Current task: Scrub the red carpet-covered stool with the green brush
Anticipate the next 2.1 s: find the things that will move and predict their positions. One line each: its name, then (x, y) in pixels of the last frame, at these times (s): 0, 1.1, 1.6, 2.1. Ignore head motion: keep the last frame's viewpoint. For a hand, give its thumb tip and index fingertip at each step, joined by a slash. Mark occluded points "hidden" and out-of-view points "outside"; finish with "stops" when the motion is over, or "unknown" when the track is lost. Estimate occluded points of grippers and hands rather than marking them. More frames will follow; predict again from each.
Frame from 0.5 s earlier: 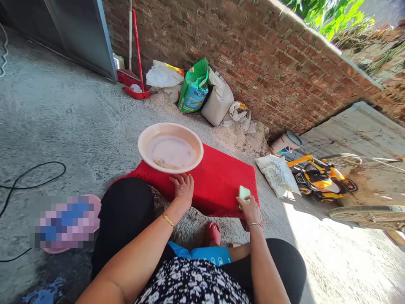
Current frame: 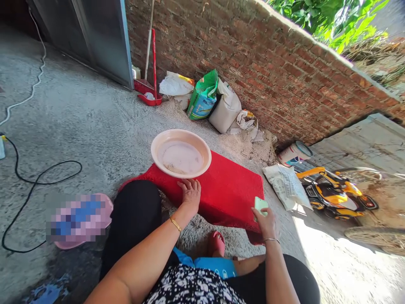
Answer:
light green scrub brush: (261, 206) (237, 183) (225, 173) (214, 165)
right hand: (252, 207)/(260, 212) (233, 184)/(236, 186) unknown

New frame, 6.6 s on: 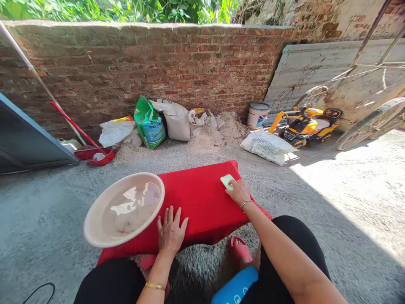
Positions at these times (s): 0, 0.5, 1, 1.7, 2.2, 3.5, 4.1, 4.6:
light green scrub brush: (228, 182) (238, 182) (232, 179) (213, 167) hidden (206, 196) (260, 185) (220, 218)
left hand: (184, 219)/(179, 208) (183, 217)/(179, 207) (188, 211)/(186, 198) stops
right hand: (227, 190)/(228, 184) (237, 192)/(238, 184) (230, 185)/(233, 180) (212, 173)/(214, 168) unknown

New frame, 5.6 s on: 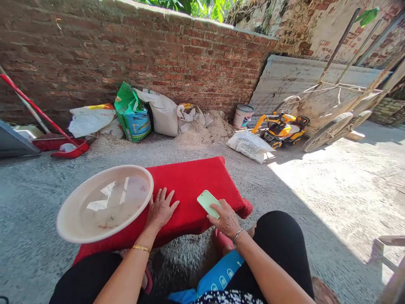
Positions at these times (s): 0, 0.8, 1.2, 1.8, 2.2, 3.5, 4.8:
light green scrub brush: (209, 203) (210, 200) (221, 190) (205, 198) (210, 195) (174, 196) (163, 197)
pale peach plastic basin: (106, 203) (106, 203) (106, 203) (106, 203) (106, 203) (106, 203) (124, 198)
right hand: (210, 216)/(210, 206) (210, 211)/(211, 203) (219, 199)/(221, 193) (206, 210)/(207, 201) (210, 205)/(210, 198) (172, 204)/(177, 199) (160, 206)/(167, 200)

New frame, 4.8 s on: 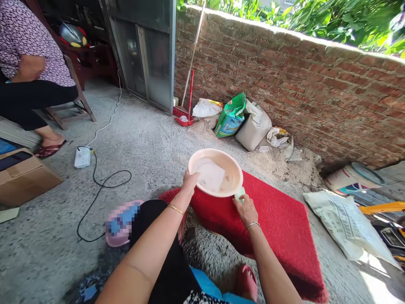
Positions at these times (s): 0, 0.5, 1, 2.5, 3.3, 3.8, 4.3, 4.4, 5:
light green scrub brush: (240, 194) (220, 208) (251, 209) (280, 234) (261, 247) (232, 201) (233, 194) (235, 195) (266, 212)
right hand: (235, 199)/(240, 199) (218, 217)/(222, 214) (246, 212)/(252, 213) (275, 240)/(282, 241) (261, 251)/(259, 243) (307, 236)/(312, 241) (304, 237)/(310, 241) stops

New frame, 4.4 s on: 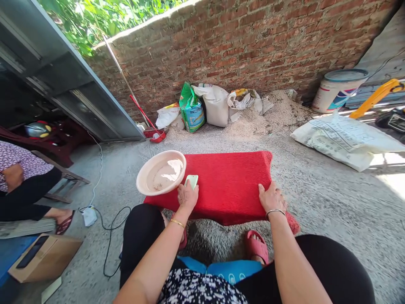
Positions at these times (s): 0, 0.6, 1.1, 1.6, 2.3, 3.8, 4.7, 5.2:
light green scrub brush: (191, 182) (220, 182) (225, 176) (199, 168) (205, 164) (226, 164) (199, 158) (258, 159)
left hand: (196, 186)/(188, 180) (222, 187)/(216, 178) (229, 183)/(221, 175) (205, 170)/(197, 168) (210, 168)/(203, 165) (229, 171)/(224, 166) (204, 160)/(197, 159) (262, 165)/(254, 159)

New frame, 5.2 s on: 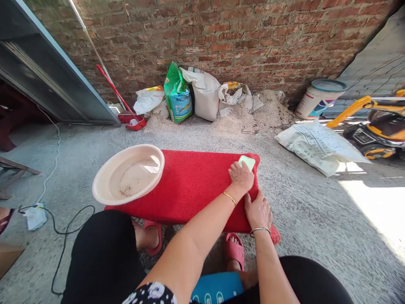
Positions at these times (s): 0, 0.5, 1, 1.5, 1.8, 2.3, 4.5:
light green scrub brush: (246, 164) (213, 164) (230, 182) (245, 203) (223, 199) (247, 228) (272, 222)
left hand: (251, 171)/(242, 163) (220, 170)/(213, 163) (232, 194)/(227, 183) (249, 218)/(242, 199) (225, 215)/(221, 199) (247, 244)/(243, 220) (276, 238)/(267, 216)

